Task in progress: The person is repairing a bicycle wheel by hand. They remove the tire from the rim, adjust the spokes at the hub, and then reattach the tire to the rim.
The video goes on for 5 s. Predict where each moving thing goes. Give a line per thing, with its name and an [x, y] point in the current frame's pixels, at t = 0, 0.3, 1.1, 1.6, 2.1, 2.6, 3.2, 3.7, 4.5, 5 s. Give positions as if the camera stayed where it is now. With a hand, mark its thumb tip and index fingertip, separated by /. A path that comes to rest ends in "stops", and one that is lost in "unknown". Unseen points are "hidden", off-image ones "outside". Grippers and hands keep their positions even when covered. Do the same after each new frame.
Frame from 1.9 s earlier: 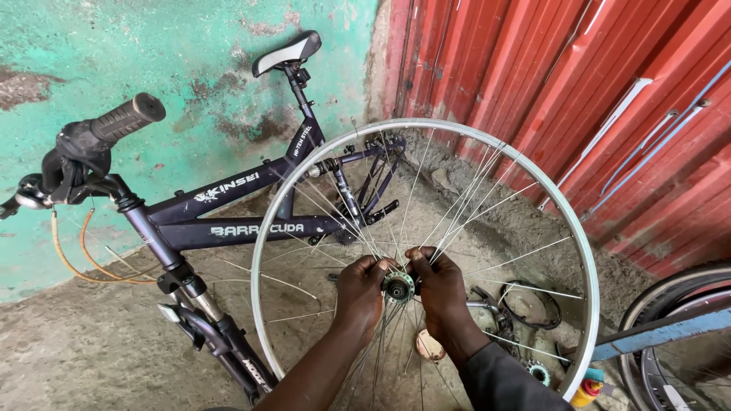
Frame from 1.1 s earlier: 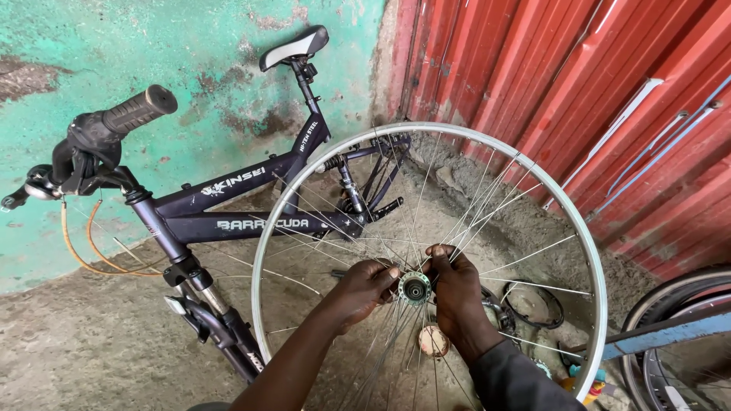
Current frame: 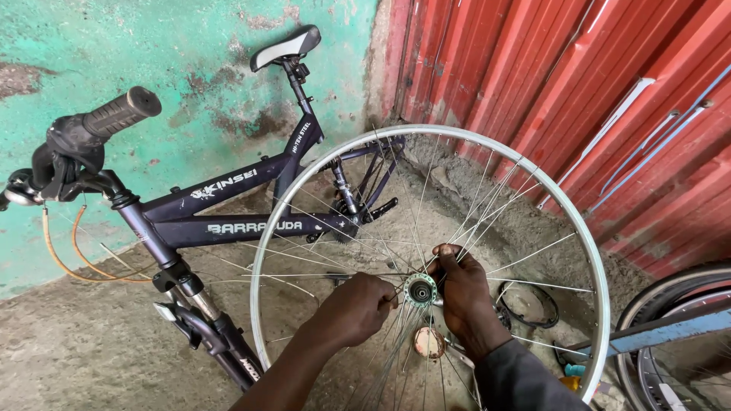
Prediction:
silver spoked bicycle wheel without tire: [420, 290] [422, 289] [415, 296] [407, 300] [397, 305] [397, 306] [379, 295] [372, 295] [369, 299] [375, 305]
left hand: [386, 307]/[387, 319] [378, 292]/[367, 312] [366, 272]/[364, 257] [370, 259]/[376, 268] [379, 261]/[380, 263] [398, 268]/[394, 267] [377, 251]/[381, 257] [372, 249]/[377, 256] [370, 251]/[375, 259] [378, 257]/[381, 265]
right hand: [445, 250]/[438, 252] [447, 249]/[440, 251] [440, 253]/[430, 256] [431, 257]/[422, 259] [422, 260]/[416, 267] [419, 262]/[414, 269] [428, 253]/[422, 264] [441, 252]/[437, 263] [410, 281]/[412, 292] [404, 272]/[406, 296]

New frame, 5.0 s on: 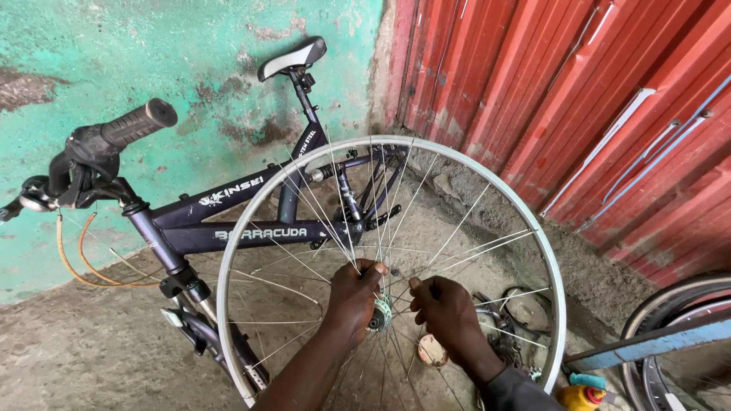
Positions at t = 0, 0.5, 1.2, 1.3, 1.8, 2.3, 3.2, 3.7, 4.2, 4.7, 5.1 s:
silver spoked bicycle wheel without tire: [380, 313] [379, 316] [381, 321] [380, 322] [385, 324] [389, 327] [380, 321] [378, 328] [376, 327] [384, 310] [385, 312]
left hand: [383, 265]/[386, 273] [382, 265]/[386, 277] [387, 263]/[393, 264] [377, 255]/[394, 262] [372, 250]/[401, 268] [368, 254]/[388, 277] [374, 254]/[388, 281] [363, 245]/[381, 272] [359, 232]/[361, 237] [377, 272]/[381, 266] [373, 282]/[373, 275]
right hand: [410, 281]/[412, 305] [407, 285]/[410, 268] [384, 294]/[386, 288] [384, 292]/[382, 286] [390, 289]/[389, 288] [382, 268]/[393, 282] [449, 282]/[473, 317] [370, 317]/[377, 318] [355, 313]/[362, 313] [376, 283]/[373, 286] [385, 281]/[381, 288]

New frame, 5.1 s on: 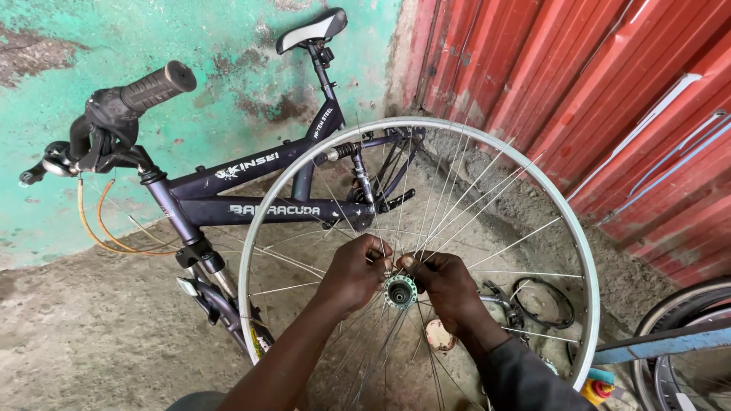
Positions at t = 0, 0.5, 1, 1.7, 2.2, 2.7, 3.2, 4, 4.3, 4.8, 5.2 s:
left hand: [389, 261]/[389, 253] [394, 279]/[391, 263] [393, 276]/[395, 259] [401, 276]/[401, 259] [405, 277]/[398, 261] [404, 274]/[396, 259] [411, 277]/[398, 261] [412, 276]/[400, 264] [411, 274]/[399, 262] [410, 274]/[396, 260] [403, 276]/[391, 249]
right hand: [402, 260]/[396, 267] [414, 258]/[409, 265] [418, 256]/[414, 264] [425, 260]/[419, 265] [419, 263]/[413, 264] [422, 276]/[413, 257] [417, 273]/[415, 255] [423, 271]/[441, 231] [439, 265]/[422, 238] [415, 279]/[411, 274] [408, 272]/[404, 271]

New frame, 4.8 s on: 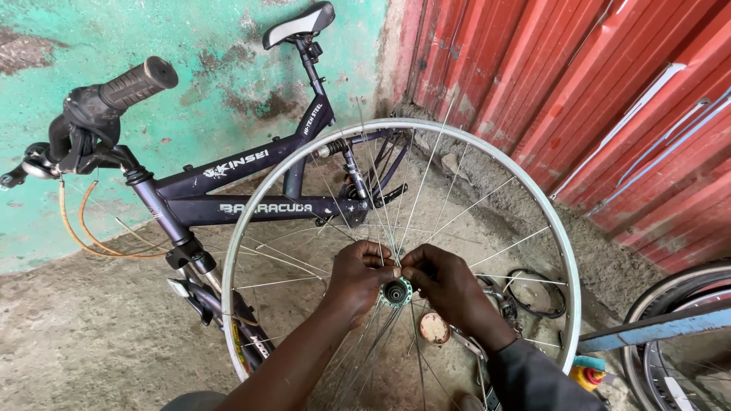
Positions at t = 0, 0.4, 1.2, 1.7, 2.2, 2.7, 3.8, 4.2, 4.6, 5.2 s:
silver spoked bicycle wheel without tire: [395, 291] [391, 290] [394, 290] [395, 283] [396, 289] [392, 278] [417, 289] [417, 281] [413, 279] [417, 293]
left hand: [401, 269]/[388, 256] [395, 271]/[382, 244] [389, 248]/[395, 239] [382, 237]/[397, 238] [391, 238]/[399, 236] [386, 225]/[394, 234] [411, 258]/[418, 258] [396, 245]/[392, 259] [407, 261]/[389, 260] [427, 329]/[412, 278]
right hand: [407, 274]/[403, 269] [400, 267]/[395, 266] [396, 251]/[400, 267] [408, 247]/[407, 248] [399, 250]/[402, 251] [419, 241]/[414, 244] [407, 209]/[391, 212] [423, 204]/[410, 205] [423, 199]/[411, 196] [432, 201]/[421, 199]

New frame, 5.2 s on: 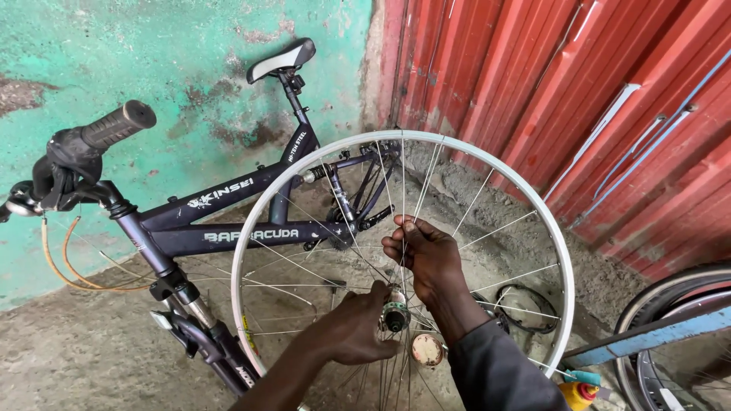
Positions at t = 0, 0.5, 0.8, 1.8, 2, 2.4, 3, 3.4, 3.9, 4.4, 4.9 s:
silver spoked bicycle wheel without tire: [395, 315] [403, 318] [402, 319] [408, 325] [411, 327] [411, 327] [412, 330] [408, 323] stops
left hand: [405, 351]/[391, 300] [423, 338]/[402, 299] [423, 341]/[401, 275] [430, 348]/[399, 284] [431, 351]/[402, 285] [437, 352]/[400, 282] [433, 352]/[408, 293] [429, 341]/[399, 285] [429, 342]/[399, 286] [430, 341]/[403, 287] [426, 337]/[409, 294]
right hand: [406, 224]/[395, 222] [421, 225]/[409, 223] [424, 231]/[412, 227] [411, 230]/[400, 226] [402, 230]/[388, 228] [388, 234]/[373, 234] [394, 232]/[378, 231] [412, 222]/[394, 226] [417, 223]/[399, 226] [420, 223]/[399, 225] [418, 222]/[407, 225]

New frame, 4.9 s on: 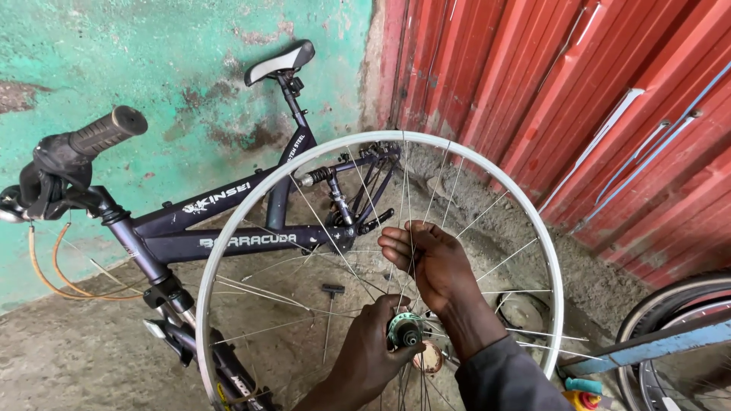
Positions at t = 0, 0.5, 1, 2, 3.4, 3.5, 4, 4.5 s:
silver spoked bicycle wheel without tire: [405, 331] [406, 328] [409, 328] [409, 342] [412, 318] [412, 319] [407, 323] [383, 315]
left hand: [425, 344]/[408, 299] [425, 348]/[409, 297] [429, 348]/[407, 309] [414, 366]/[402, 326] [295, 208]/[317, 222] [298, 209]/[320, 226] [314, 227]/[338, 247] [314, 246]/[335, 260]
right hand: [418, 226]/[407, 229] [412, 233]/[414, 229] [411, 232]/[410, 229] [406, 246]/[404, 246] [387, 273]/[386, 272] [386, 274]/[385, 274] [382, 279]/[381, 277] [379, 266]/[376, 285]

